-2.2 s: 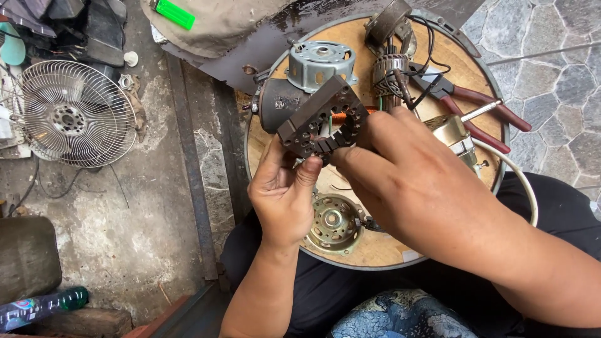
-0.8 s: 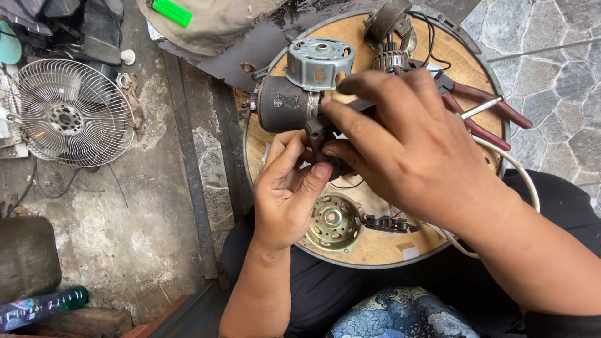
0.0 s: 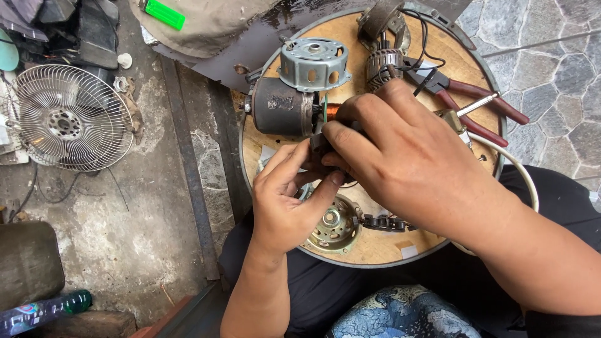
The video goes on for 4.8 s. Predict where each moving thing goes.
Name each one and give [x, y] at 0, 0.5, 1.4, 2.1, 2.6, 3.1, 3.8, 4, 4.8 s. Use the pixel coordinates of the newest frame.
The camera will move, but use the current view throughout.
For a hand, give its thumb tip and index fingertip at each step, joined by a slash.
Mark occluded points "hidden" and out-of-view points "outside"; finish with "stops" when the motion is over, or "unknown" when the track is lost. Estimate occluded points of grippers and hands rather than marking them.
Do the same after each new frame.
dark square motor stator core: [340, 148] [268, 124] [319, 138] [338, 154] [323, 140] [308, 122] [312, 121] [328, 124] [340, 141]
left hand: [338, 180]/[326, 138] [275, 160]/[256, 143] [320, 180]/[306, 148] [331, 182]/[309, 156] [313, 171]/[301, 139] [306, 161]/[280, 127] [312, 165]/[293, 130] [325, 170]/[307, 130] [325, 172]/[320, 130]
right hand: [346, 146]/[334, 120] [330, 175]/[333, 169] [323, 145]/[359, 117] [351, 142]/[365, 79] [343, 138]/[362, 71] [347, 165]/[343, 150] [339, 180]/[323, 168] [343, 160]/[321, 143] [339, 143]/[339, 110]

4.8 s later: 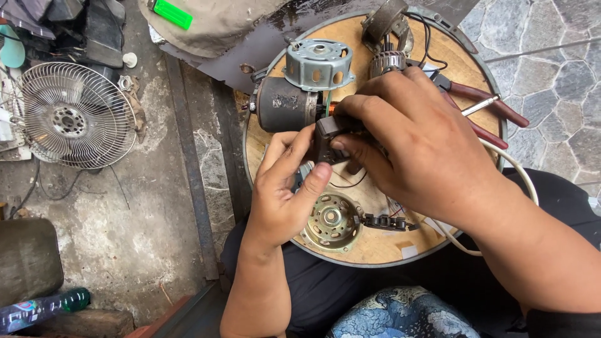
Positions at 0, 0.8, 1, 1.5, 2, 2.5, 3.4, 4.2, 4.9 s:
dark square motor stator core: [343, 139] [336, 133] [295, 127] [317, 127] [312, 121] [331, 125] [330, 131] [337, 143] [344, 140]
left hand: [327, 170]/[323, 128] [325, 163]/[301, 131] [290, 155]/[263, 126] [308, 160]/[274, 134] [311, 158]/[288, 129] [326, 167]/[311, 129] [323, 173]/[310, 135] [326, 173]/[314, 146] [331, 172]/[315, 141]
right hand: [342, 141]/[343, 107] [345, 162]/[337, 128] [357, 168]/[349, 146] [343, 191]/[329, 180] [335, 171]/[316, 134] [349, 150]/[334, 137] [331, 152]/[341, 144] [341, 142]/[399, 80] [347, 146]/[383, 77]

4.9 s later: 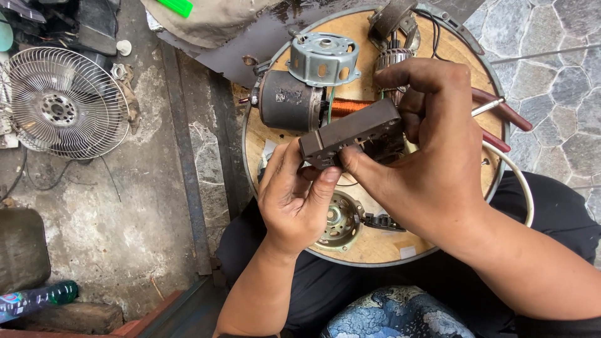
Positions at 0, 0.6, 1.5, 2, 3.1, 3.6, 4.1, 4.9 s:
dark square motor stator core: [352, 137] [341, 121] [321, 123] [332, 128] [355, 147] [326, 115] [321, 112] [357, 148]
left hand: [336, 170]/[320, 138] [331, 164]/[311, 126] [313, 160]/[305, 129] [322, 166]/[313, 133] [337, 173]/[323, 144] [313, 158]/[296, 120] [310, 155]/[291, 114] [333, 175]/[332, 131]
right hand: [354, 143]/[397, 72] [335, 137]/[393, 101] [344, 173]/[341, 121] [333, 143]/[347, 137] [348, 136]/[397, 41] [355, 141]/[393, 72] [354, 180]/[340, 166] [344, 142]/[365, 109]

